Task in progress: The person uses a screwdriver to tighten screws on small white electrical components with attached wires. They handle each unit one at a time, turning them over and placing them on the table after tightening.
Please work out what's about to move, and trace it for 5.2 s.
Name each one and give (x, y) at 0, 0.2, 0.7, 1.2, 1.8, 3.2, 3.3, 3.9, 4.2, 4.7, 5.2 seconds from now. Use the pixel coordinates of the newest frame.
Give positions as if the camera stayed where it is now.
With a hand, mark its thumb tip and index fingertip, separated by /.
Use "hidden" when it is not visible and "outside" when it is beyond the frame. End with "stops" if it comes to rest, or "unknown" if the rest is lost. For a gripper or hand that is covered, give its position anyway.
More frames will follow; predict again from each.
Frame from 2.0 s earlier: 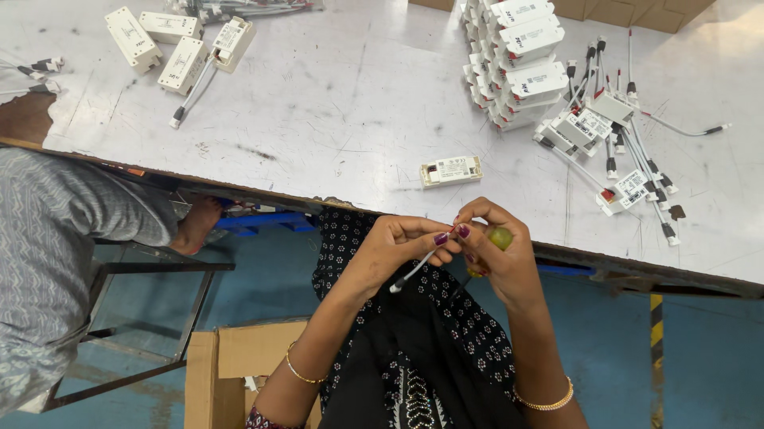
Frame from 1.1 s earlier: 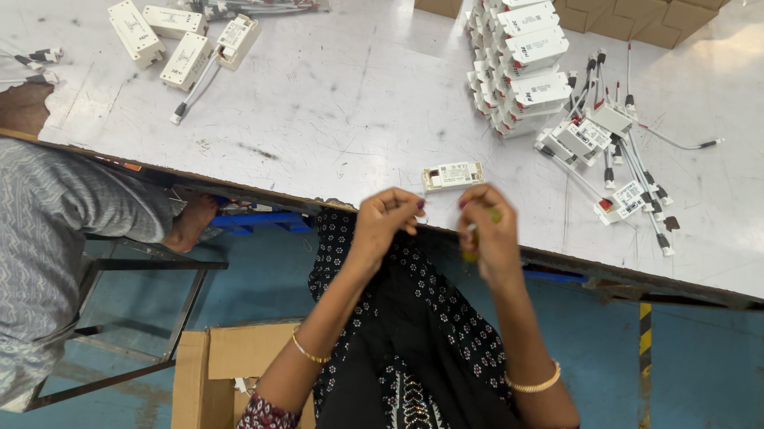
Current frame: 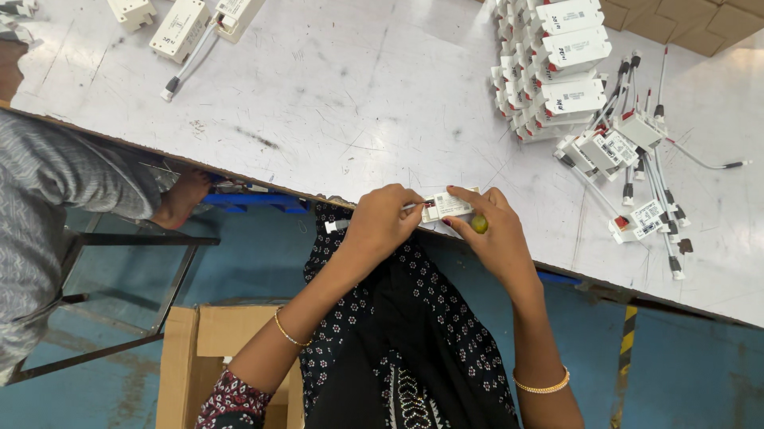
yellow-green handled screwdriver: (479, 225) (478, 224) (484, 240) (476, 245) (486, 210) (486, 180) (488, 197) (497, 239) (497, 243) (498, 240) (534, 212)
white rectangular LED driver module: (450, 204) (450, 203) (451, 201) (451, 201) (447, 195) (446, 172) (444, 185) (449, 221) (447, 225) (448, 221) (452, 191)
short white cable with connector: (372, 218) (372, 221) (386, 235) (387, 230) (373, 213) (372, 179) (372, 198) (372, 222) (366, 226) (367, 223) (378, 212)
left hand: (422, 209)/(419, 204) (422, 207)/(421, 204) (427, 219)/(425, 207) (420, 212)/(421, 205) (407, 197)/(405, 190) (403, 172)/(401, 166) (405, 189)/(404, 182) (420, 218)/(415, 216) (415, 222)/(410, 221) (417, 218)/(410, 218) (426, 207)/(419, 208)
right hand: (447, 222)/(449, 189) (446, 221)/(449, 187) (451, 227)/(449, 208) (443, 230)/(440, 214) (455, 209)/(457, 176) (458, 189)/(455, 156) (461, 207)/(457, 174) (461, 243)/(460, 212) (460, 247)/(459, 210) (460, 245)/(460, 209) (595, 157)/(574, 154)

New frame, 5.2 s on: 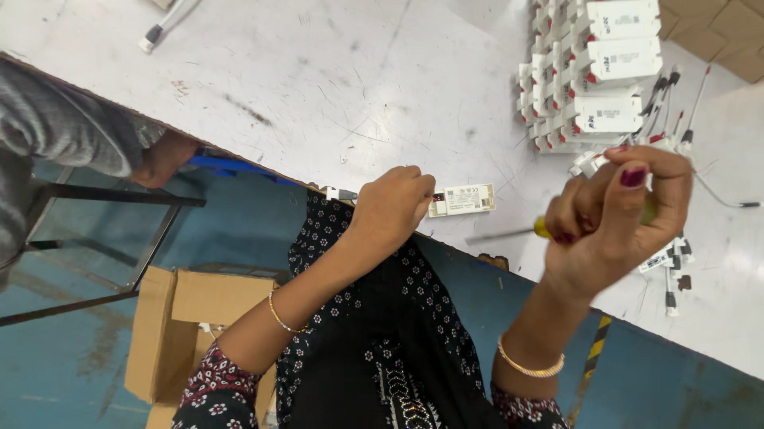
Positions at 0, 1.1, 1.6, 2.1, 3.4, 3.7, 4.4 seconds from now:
yellow-green handled screwdriver: (549, 225) (509, 157) (520, 146) (511, 165) (497, 196) (493, 197) (493, 190)
white rectangular LED driver module: (462, 200) (462, 200) (462, 200) (462, 200) (461, 183) (462, 183) (459, 177)
short white cable with connector: (380, 197) (392, 181) (389, 179) (389, 178) (382, 166) (379, 161) (383, 155)
left hand: (431, 198)/(423, 198) (438, 175)/(434, 171) (438, 166)/(427, 168) (434, 166)/(426, 160) (432, 177)/(436, 170) (421, 176)/(430, 172) (421, 172)/(429, 159)
right hand: (628, 179)/(603, 170) (533, 102)/(532, 104) (565, 91)/(560, 101) (565, 120)/(559, 122) (462, 200)/(475, 168) stops

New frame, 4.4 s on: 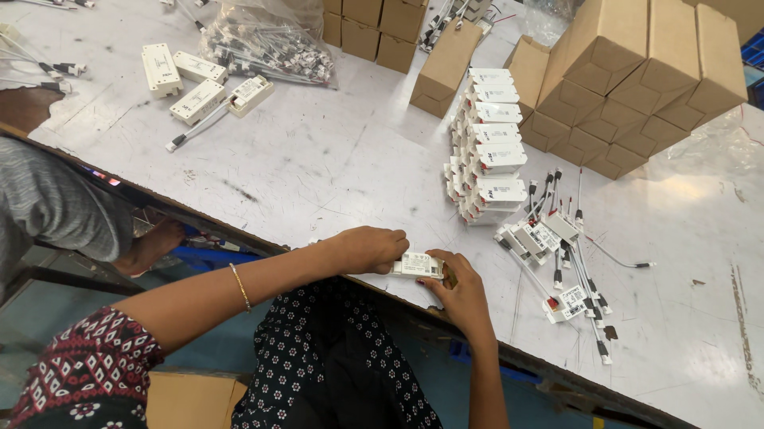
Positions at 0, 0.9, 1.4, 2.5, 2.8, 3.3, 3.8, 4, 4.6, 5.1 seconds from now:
yellow-green handled screwdriver: (449, 276) (436, 285) (447, 283) (469, 295) (470, 307) (470, 323) (470, 326) (462, 314) (461, 280) (445, 273)
white rectangular LED driver module: (418, 265) (416, 280) (416, 280) (436, 287) (435, 295) (432, 306) (433, 308) (430, 300) (423, 277) (417, 272)
short white cable with connector: (353, 250) (376, 263) (382, 263) (383, 271) (379, 281) (375, 295) (374, 296) (373, 287) (369, 261) (362, 255)
left hand: (387, 264)/(393, 253) (411, 277)/(408, 267) (415, 276)/(412, 267) (417, 289)/(417, 283) (415, 301)/(412, 290) (410, 309)/(409, 302) (410, 316)/(408, 305) (409, 303)/(407, 294) (401, 275)/(399, 268) (396, 271)/(395, 263)
right hand: (420, 282)/(429, 255) (417, 276)/(416, 268) (425, 275)/(430, 272) (438, 295)/(446, 276) (435, 307)/(446, 288) (432, 320)/(443, 300) (432, 327)/(444, 306) (430, 313)/(440, 293) (440, 269)/(443, 254) (427, 260)/(430, 253)

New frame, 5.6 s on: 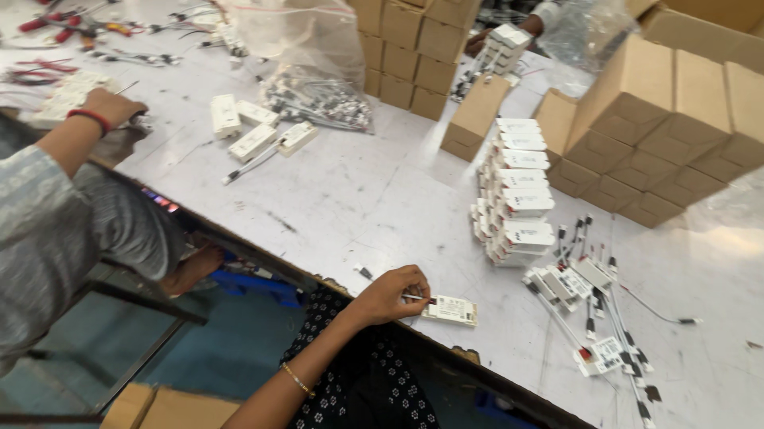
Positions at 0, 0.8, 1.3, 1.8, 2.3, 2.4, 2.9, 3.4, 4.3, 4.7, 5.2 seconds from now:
yellow-green handled screwdriver: hidden hidden (484, 317) (483, 338) (484, 361) (485, 366) (483, 370) (515, 364) (488, 322) (486, 327) (482, 323)
white rectangular LED driver module: (451, 311) (451, 311) (454, 306) (449, 317) (452, 326) (452, 327) (455, 329) (444, 300) stops
short white cable with connector: (392, 290) (406, 286) (405, 286) (399, 302) (396, 318) (395, 321) (387, 332) (391, 334) (394, 331) (379, 353) (375, 347)
left hand: (426, 305)/(424, 297) (437, 302)/(435, 297) (436, 302)/(434, 296) (431, 320)/(431, 312) (431, 338)/(431, 328) (431, 342)/(432, 333) (430, 351)/(432, 340) (428, 343)/(425, 338) (434, 343)/(432, 334) (427, 349)/(432, 340) (423, 345)/(429, 338)
right hand: (419, 404)/(400, 398) (447, 376)/(431, 363) (462, 313)/(460, 288) (458, 332)/(457, 303) (455, 353)/(456, 320) (456, 356)/(457, 324) (455, 360)/(456, 327) (531, 317)/(518, 316) (534, 294)/(522, 303) (528, 301)/(519, 311) (524, 296)/(516, 308)

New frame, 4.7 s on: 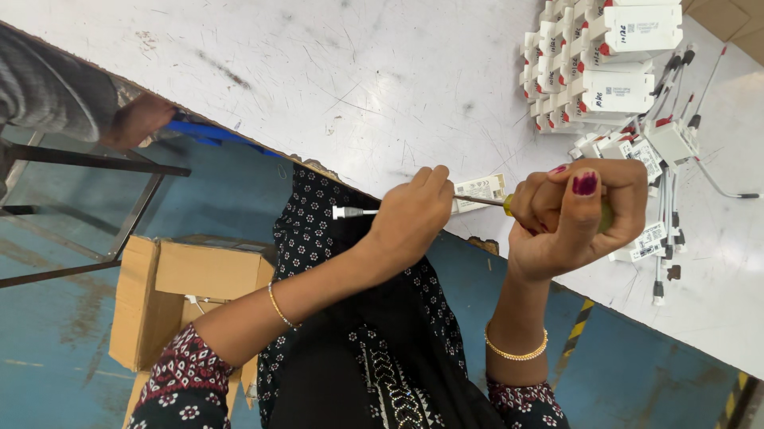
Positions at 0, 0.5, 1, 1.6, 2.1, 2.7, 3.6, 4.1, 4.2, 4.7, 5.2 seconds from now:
yellow-green handled screwdriver: (521, 207) (514, 202) (520, 206) (514, 202) (511, 198) (514, 194) (527, 181) (567, 151) (517, 158) (506, 167) (580, 209)
white rectangular LED driver module: (476, 193) (476, 193) (476, 193) (476, 193) (476, 193) (476, 193) (476, 193) (476, 193) (485, 168) (471, 162) (479, 210)
short white cable with connector: (377, 212) (373, 207) (383, 196) (383, 196) (385, 186) (387, 185) (402, 199) (394, 135) (393, 133) (401, 137) (414, 170)
left hand: (432, 208)/(438, 199) (428, 204)/(435, 196) (426, 195)/(434, 187) (433, 197)/(435, 186) (436, 197)/(438, 193) (441, 190)/(440, 182) (451, 186)/(452, 179) (435, 142)/(447, 130) (433, 144)/(448, 128) (448, 149)/(449, 145) (451, 185)/(453, 176)
right hand: (593, 180)/(569, 188) (588, 171)/(566, 183) (592, 183)/(568, 191) (570, 168)/(549, 180) (565, 165)/(548, 176) (574, 163)/(554, 175) (571, 144)/(548, 160) (530, 131)/(533, 107) (483, 161)/(493, 116) (473, 173)/(477, 139) (711, 193)/(664, 202)

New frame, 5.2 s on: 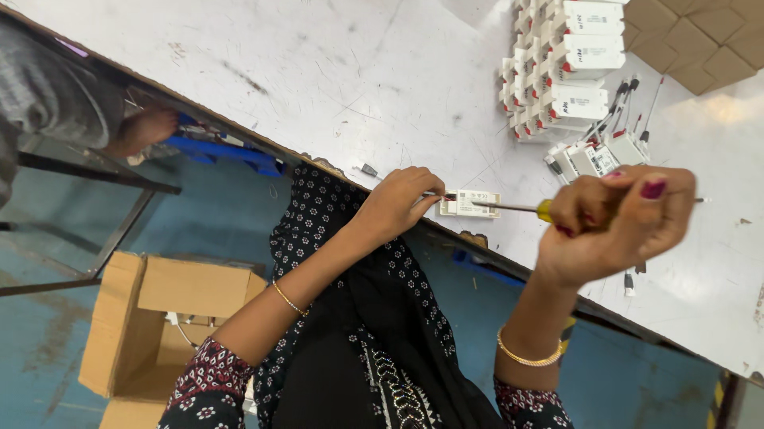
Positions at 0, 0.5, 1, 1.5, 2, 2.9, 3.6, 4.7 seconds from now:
yellow-green handled screwdriver: (552, 211) (522, 211) (525, 219) (526, 225) (524, 228) (524, 225) (522, 222) (524, 232)
short white cable with connector: (403, 187) (404, 199) (403, 206) (403, 213) (390, 223) (391, 218) (393, 213) (397, 215)
left hand: (437, 200)/(439, 192) (443, 215)/(448, 210) (451, 221)/(447, 220) (447, 230)/(440, 227) (447, 228)/(443, 225) (430, 232)/(443, 217) (435, 232)/(441, 221) (438, 234)/(442, 226)
right hand: (654, 191)/(620, 203) (604, 176)/(574, 200) (609, 183)/(588, 207) (615, 196)/(593, 216) (620, 198)/(596, 218) (617, 197)/(600, 211) (611, 192)/(598, 209) (621, 204)/(600, 223)

